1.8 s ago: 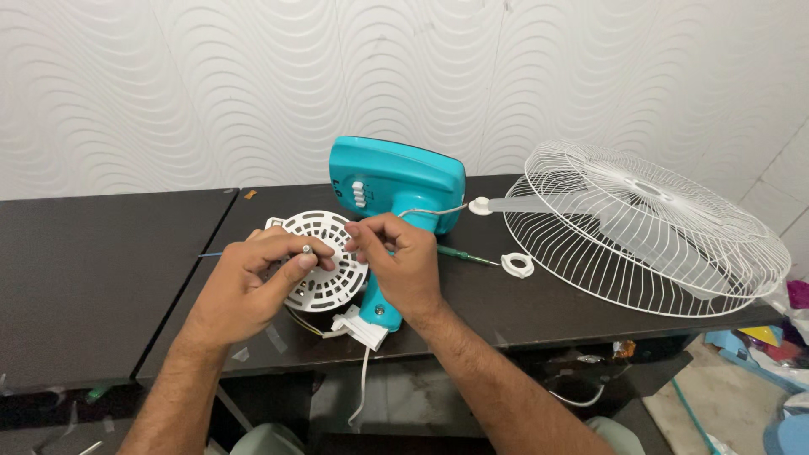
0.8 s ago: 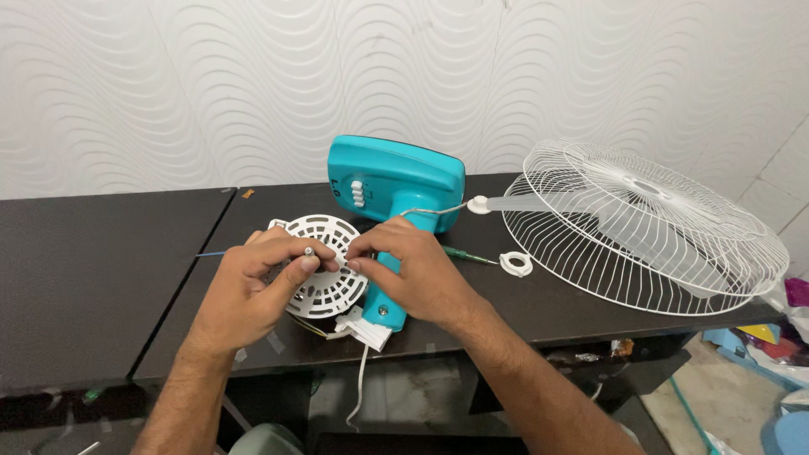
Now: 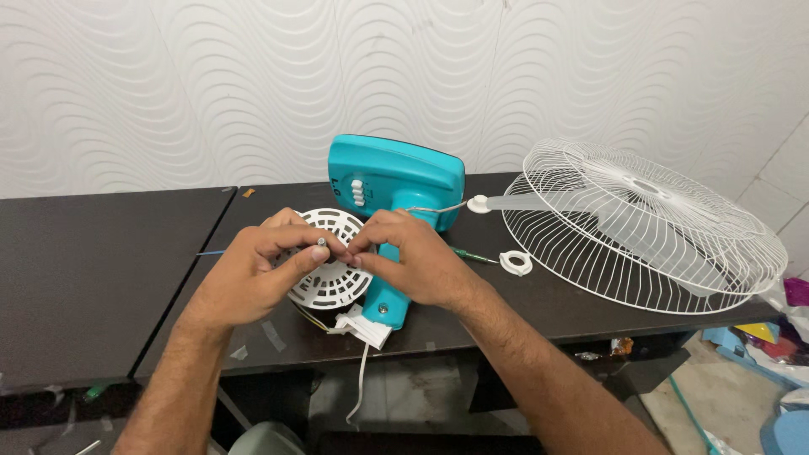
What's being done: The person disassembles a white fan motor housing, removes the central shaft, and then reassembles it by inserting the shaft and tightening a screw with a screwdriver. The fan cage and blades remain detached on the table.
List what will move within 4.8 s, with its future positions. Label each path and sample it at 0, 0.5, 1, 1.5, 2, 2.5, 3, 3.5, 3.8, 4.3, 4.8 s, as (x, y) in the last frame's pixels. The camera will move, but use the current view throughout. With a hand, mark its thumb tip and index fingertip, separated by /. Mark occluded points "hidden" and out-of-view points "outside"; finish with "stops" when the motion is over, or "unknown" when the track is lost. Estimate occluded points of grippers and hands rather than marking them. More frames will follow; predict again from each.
white fan motor housing: (326, 262) (330, 264) (326, 262) (318, 264) (323, 263) (317, 260) (317, 260) (316, 260) (323, 251) (329, 234) (332, 229)
small metal screw: hidden hidden hidden hidden hidden hidden (341, 254) (345, 246) (348, 241) (349, 222) hidden
left hand: (324, 258)/(340, 252) (333, 253)/(348, 248) (331, 250)/(347, 246) (322, 246)/(335, 242) (325, 252)/(337, 246) (315, 244)/(329, 236) (309, 245)/(322, 236) (312, 247)/(329, 236) (313, 244)/(328, 234) (323, 231)/(337, 224) (325, 227)/(338, 226)
right hand: (353, 264)/(350, 257) (356, 262)/(362, 258) (353, 263)/(363, 263) (342, 263)/(351, 258) (348, 270)/(354, 262) (346, 273)/(348, 261) (346, 261)/(344, 253) (352, 250)/(349, 242) (355, 246)/(349, 237) (357, 227)/(353, 219) (359, 234)/(352, 229)

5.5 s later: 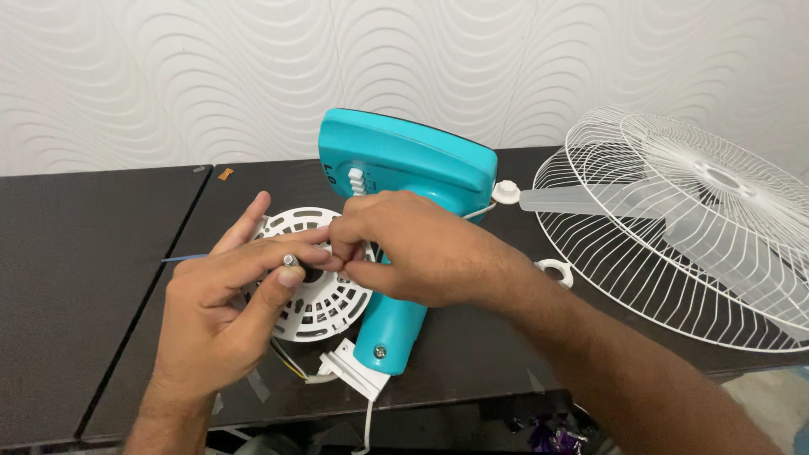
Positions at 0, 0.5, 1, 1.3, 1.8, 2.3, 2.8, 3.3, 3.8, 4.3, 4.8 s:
right hand: (347, 276)/(342, 267) (352, 282)/(355, 271) (356, 281)/(359, 274) (354, 282)/(358, 274) (352, 282)/(354, 274) (343, 287)/(350, 274) (334, 284)/(341, 265) (330, 287)/(342, 274) (347, 293)/(342, 274) (341, 292)/(335, 276) (355, 273)/(346, 263)

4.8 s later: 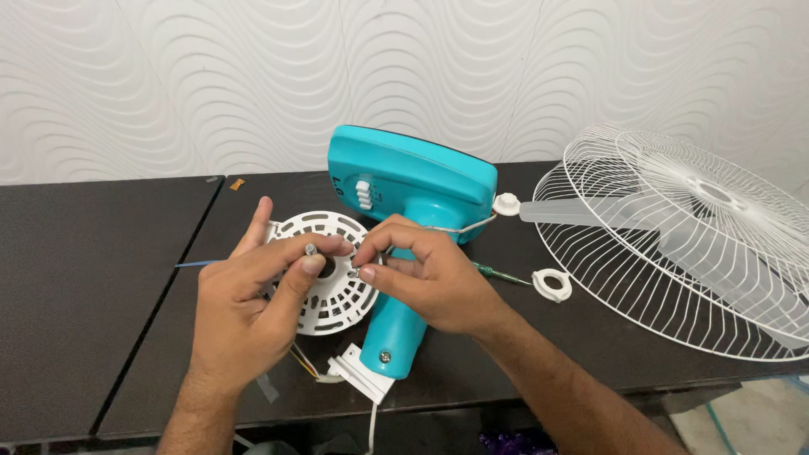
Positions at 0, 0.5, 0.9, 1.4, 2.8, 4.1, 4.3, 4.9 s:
left hand: (316, 254)/(332, 244) (321, 259)/(337, 244) (323, 253)/(337, 237) (322, 255)/(336, 238) (333, 252)/(346, 240) (327, 273)/(341, 262) (328, 272)/(342, 262) (334, 272)/(346, 256)

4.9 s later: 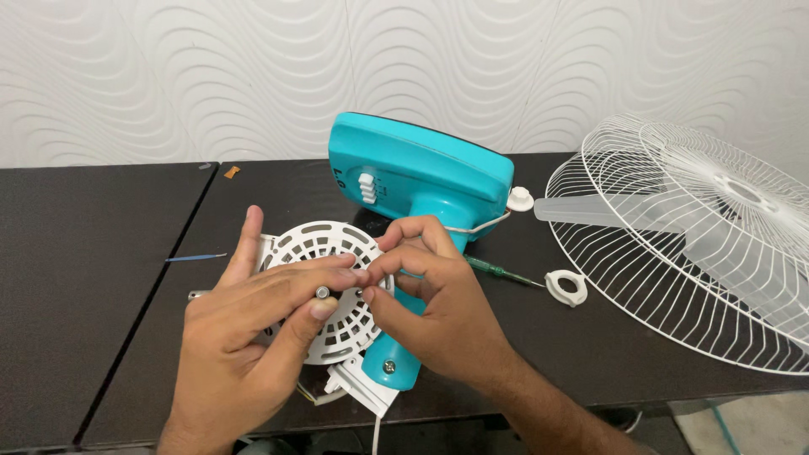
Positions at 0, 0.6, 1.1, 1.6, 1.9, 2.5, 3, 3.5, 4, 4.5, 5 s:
left hand: (331, 296)/(345, 277) (333, 295)/(348, 280) (331, 294)/(346, 280) (329, 291)/(346, 274) (328, 291)/(344, 273) (324, 288)/(341, 269) (332, 285)/(345, 267) (338, 287)/(348, 264) (337, 285)/(348, 265) (341, 287)/(352, 268) (349, 287)/(359, 273)
right hand: (368, 298)/(361, 282) (364, 300)/(354, 281) (362, 305)/(357, 286) (359, 310)/(354, 282) (365, 306)/(358, 286) (362, 307)/(355, 289) (365, 303)/(358, 282) (367, 303)/(360, 281) (365, 303)/(361, 283) (364, 302)/(359, 282) (493, 262)/(494, 246)

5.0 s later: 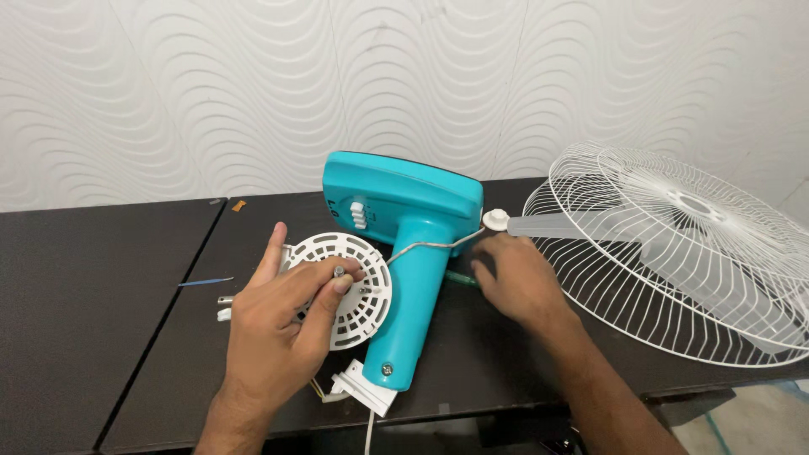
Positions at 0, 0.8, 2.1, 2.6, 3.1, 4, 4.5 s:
white fan motor housing: (335, 289) (329, 292) (323, 297) (325, 299) (321, 301) (323, 305) (316, 310)
green screwdriver: (468, 281) (423, 246) (368, 267) (356, 282) (356, 278) (356, 272) (353, 259)
small metal screw: (364, 291) (364, 291) (364, 291) hidden hidden (351, 292) (345, 292)
left hand: (346, 280)/(354, 270) (339, 263)/(339, 254) (335, 267)/(335, 256) (336, 265)/(334, 255) (332, 266)/(332, 254) (319, 268)/(322, 254) (314, 265)/(315, 256)
right hand: (473, 266)/(474, 253) (433, 243)/(422, 190) (357, 253)/(371, 239) (345, 279)/(378, 262) (352, 273)/(367, 258) (348, 276)/(365, 260) (330, 265)/(360, 249)

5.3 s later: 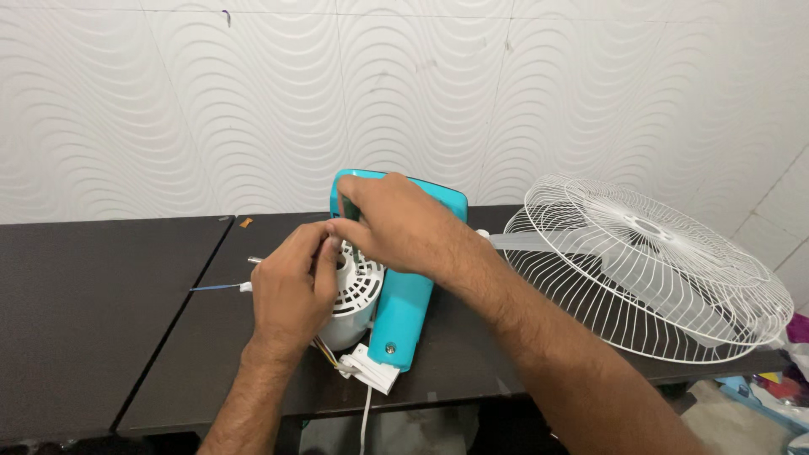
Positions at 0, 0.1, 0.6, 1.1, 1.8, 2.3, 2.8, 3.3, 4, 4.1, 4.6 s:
white fan motor housing: (344, 291) (343, 292) (348, 290) (347, 288) (344, 290) (330, 294) (325, 296) (331, 306) stops
green screwdriver: (353, 222) (364, 235) (359, 242) (363, 241) (361, 245) (339, 199) (346, 206) (373, 222) (371, 222) (373, 223) (367, 219)
small metal screw: (356, 272) (357, 274) (360, 270) (358, 268) (360, 267) (346, 250) (338, 251) (344, 256) (346, 266) stops
left hand: (334, 237)/(331, 233) (334, 236)/(331, 230) (337, 236)/(335, 230) (337, 236)/(335, 232) (337, 232)/(335, 228) (318, 229)/(314, 224) (314, 231)/(298, 234) (313, 233)/(297, 241) (327, 232)/(314, 242) stops
right hand: (333, 230)/(356, 216) (342, 225)/(357, 207) (346, 228)/(359, 215) (348, 222)/(375, 219) (337, 198)/(372, 207) (321, 206)/(338, 196) (328, 199)/(339, 208) (364, 203)/(364, 212) (371, 201)/(378, 202) (369, 201)/(375, 202) (360, 196)/(366, 199)

